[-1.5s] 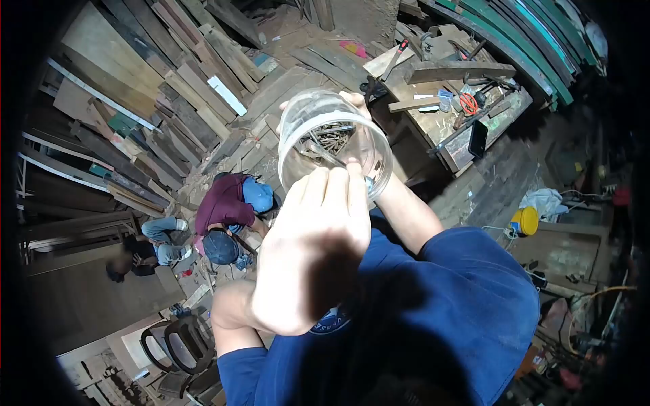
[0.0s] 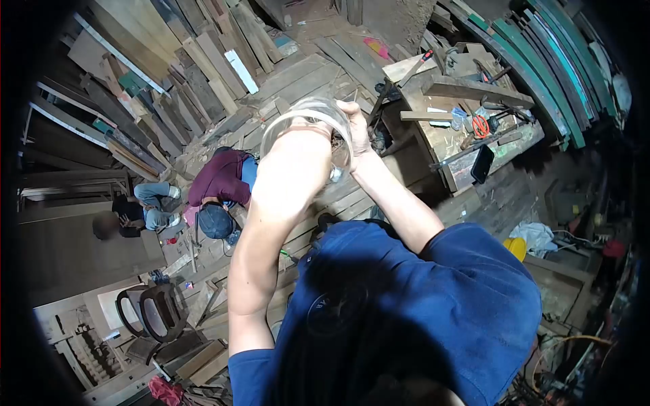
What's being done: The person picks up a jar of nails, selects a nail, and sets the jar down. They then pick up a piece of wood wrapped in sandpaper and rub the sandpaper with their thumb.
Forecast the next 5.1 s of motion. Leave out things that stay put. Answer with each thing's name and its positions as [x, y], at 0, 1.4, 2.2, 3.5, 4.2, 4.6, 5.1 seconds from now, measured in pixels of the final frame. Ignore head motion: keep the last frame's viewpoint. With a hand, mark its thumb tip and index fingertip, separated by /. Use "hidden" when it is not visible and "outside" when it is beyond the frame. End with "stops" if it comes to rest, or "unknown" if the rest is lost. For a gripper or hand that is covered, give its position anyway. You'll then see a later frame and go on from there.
clear plastic jar of nails: [309, 137] [329, 138] [353, 145] [359, 140] [381, 141] [378, 143] [392, 151]
left hand: [314, 154]/[315, 141] [353, 127]/[345, 132] [379, 142]/[370, 145] [390, 150]/[383, 142] [385, 147]/[377, 147] [377, 151]/[376, 150] [381, 166]/[382, 157]
right hand: [343, 98]/[301, 103] [359, 108]/[329, 109] [383, 124]/[357, 114] [388, 129]/[371, 107] [413, 123]/[384, 113] [408, 117]/[369, 114] [424, 117]/[366, 112]

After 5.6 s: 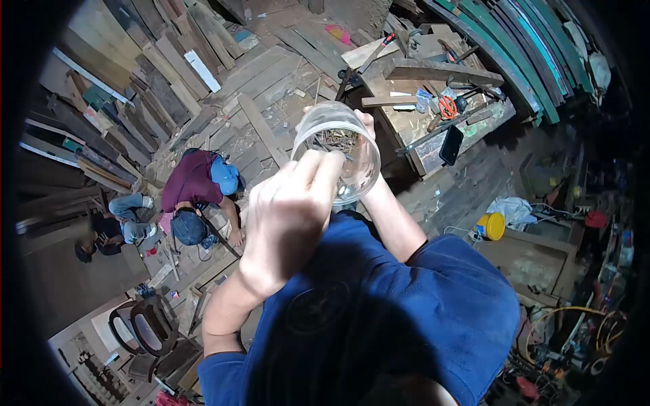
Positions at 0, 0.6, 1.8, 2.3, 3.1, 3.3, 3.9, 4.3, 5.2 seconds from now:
clear plastic jar of nails: [336, 148] [326, 137] [323, 139] [323, 142] [307, 154] [305, 156] [309, 157] [325, 158] [326, 158]
left hand: [331, 181]/[335, 165] [341, 149]/[344, 135] [347, 132]/[340, 128] [342, 150]/[338, 144] [295, 182]/[286, 178] [289, 181]/[283, 179] [283, 177]/[283, 180] [309, 198]/[299, 192] [308, 191]/[306, 173]
right hand: [359, 106]/[309, 108] [352, 105]/[308, 107] [357, 107]/[320, 107] [355, 111]/[320, 110] [335, 113]/[295, 118] [335, 113]/[296, 119] [340, 113]/[303, 114] [348, 113]/[303, 120] [343, 112]/[298, 119]

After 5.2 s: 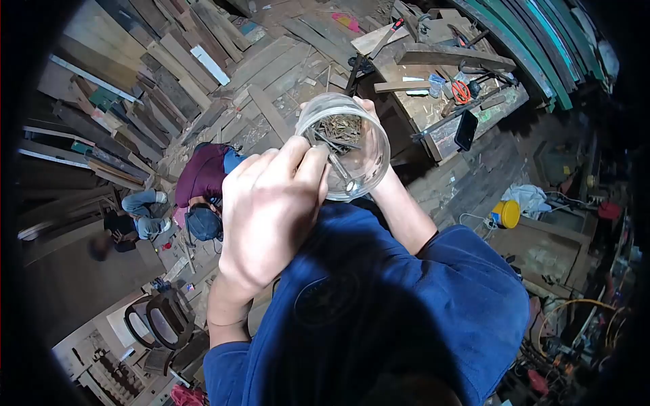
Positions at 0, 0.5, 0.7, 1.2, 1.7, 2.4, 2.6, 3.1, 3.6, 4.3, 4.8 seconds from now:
clear plastic jar of nails: [341, 143] [347, 136] [345, 134] [338, 130] [331, 132] [324, 138] [320, 139] [312, 149] [322, 154] [324, 131] [289, 143]
left hand: [324, 175]/[323, 156] [331, 171]/[332, 154] [334, 169]/[335, 154] [352, 180]/[342, 181] [351, 170]/[346, 157] [347, 165]/[338, 164] [333, 164]/[323, 166] [301, 218]/[319, 180] [319, 219]/[329, 182] [338, 204]/[322, 191] [318, 225]/[304, 213]
right hand: [357, 95]/[310, 104] [364, 86]/[313, 97] [361, 81]/[308, 92] [352, 73]/[301, 88] [343, 82]/[295, 96] [337, 83]/[293, 98] [328, 84]/[291, 96] [328, 84]/[291, 99] [320, 91]/[284, 109] [314, 84]/[270, 112] [296, 91]/[246, 121]

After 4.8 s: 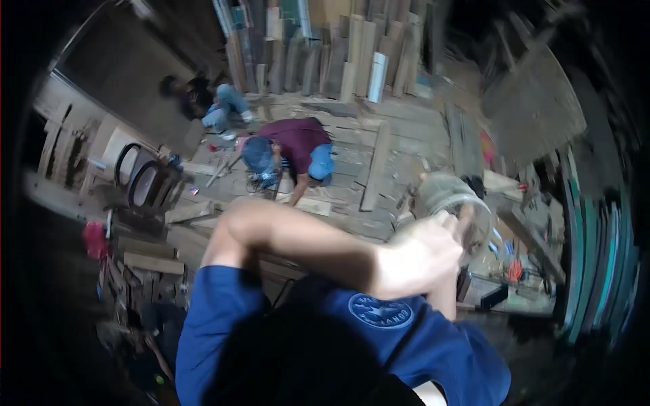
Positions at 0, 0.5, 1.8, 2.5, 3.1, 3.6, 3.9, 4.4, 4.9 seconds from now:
clear plastic jar of nails: [453, 213] [483, 245] [512, 307] [515, 315] [516, 317] [506, 314] [504, 315] [500, 319] [502, 312]
left hand: [433, 269]/[428, 255] [461, 296]/[489, 293] [523, 338]/[533, 331] [521, 350]/[534, 339] [522, 350]/[533, 345] [509, 359]/[523, 353] [510, 355]/[521, 352] [505, 359]/[516, 356] [503, 345]/[521, 344]
right hand: [484, 196]/[443, 176] [517, 217]/[480, 196] [536, 303]/[528, 280] [530, 314]/[532, 295] [541, 310]/[540, 303] [535, 316]/[533, 298] [531, 320]/[530, 302] [525, 318]/[525, 307] [527, 311]/[524, 300]

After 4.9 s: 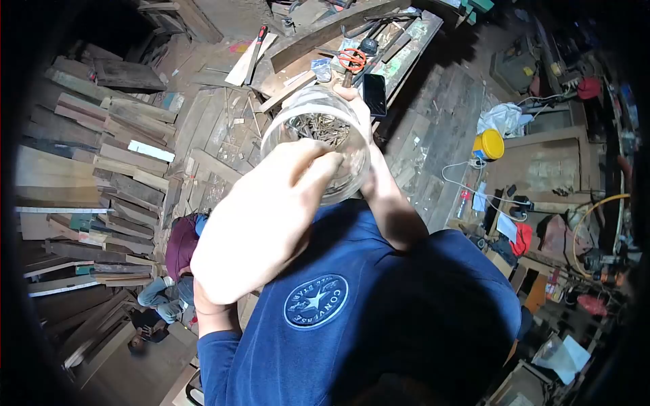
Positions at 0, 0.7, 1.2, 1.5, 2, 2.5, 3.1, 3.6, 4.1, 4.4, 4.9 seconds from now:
clear plastic jar of nails: [316, 140] [321, 141] [294, 130] [312, 131] [308, 139] [311, 137] [311, 159] [314, 154] [320, 157] [322, 161] [322, 166]
left hand: [305, 207]/[329, 157] [335, 143]/[336, 117] [304, 180]/[311, 149] [239, 220]/[242, 190] [298, 206]/[308, 182] [329, 166]/[339, 150] [350, 164]/[358, 151] [341, 151]/[339, 135] [306, 171]/[315, 145] [296, 155]/[289, 152] [302, 162]/[301, 164]
right hand: [340, 86]/[310, 95] [326, 91]/[298, 100] [331, 88]/[292, 94] [338, 89]/[298, 93] [334, 92]/[293, 99] [340, 92]/[297, 98] [337, 117]/[305, 129] [335, 114]/[309, 126] [336, 115]/[306, 126] [336, 116]/[305, 129] [334, 121]/[303, 134]

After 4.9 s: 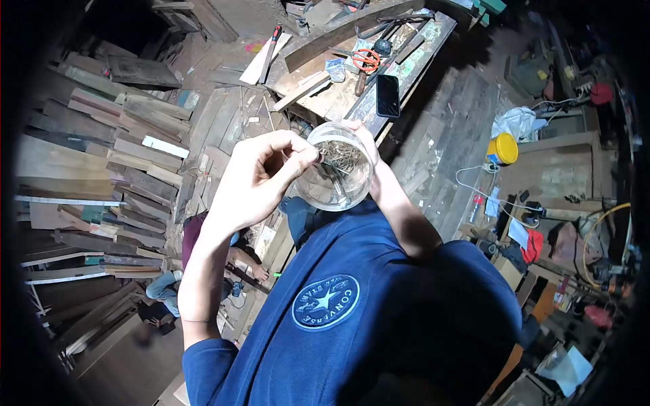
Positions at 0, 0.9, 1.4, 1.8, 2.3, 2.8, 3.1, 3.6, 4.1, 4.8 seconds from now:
clear plastic jar of nails: [333, 164] [337, 164] [338, 165] [341, 166] [339, 169] [336, 172] [335, 173] [304, 232] [302, 250] [302, 242]
thin metal nail: [321, 157] [337, 166] [339, 168] [334, 165] [316, 155] [312, 160] [307, 163] [312, 138] [326, 170] [326, 165]
left hand: [310, 158]/[309, 160] [327, 174]/[321, 164] [328, 175]/[322, 165] [324, 167]/[324, 154] [306, 157]/[311, 153] [305, 157]/[307, 157] [300, 164]/[301, 162] [307, 142]/[312, 145] [314, 165]/[321, 172] [319, 161]/[319, 167]
right hand: [346, 120]/[315, 132] [347, 117]/[317, 130] [347, 119]/[316, 132] [353, 119]/[319, 133] [348, 123]/[317, 138] [346, 126]/[315, 143] [343, 127]/[310, 141] [322, 177]/[305, 186] [354, 159]/[351, 159] [332, 165]/[335, 162]

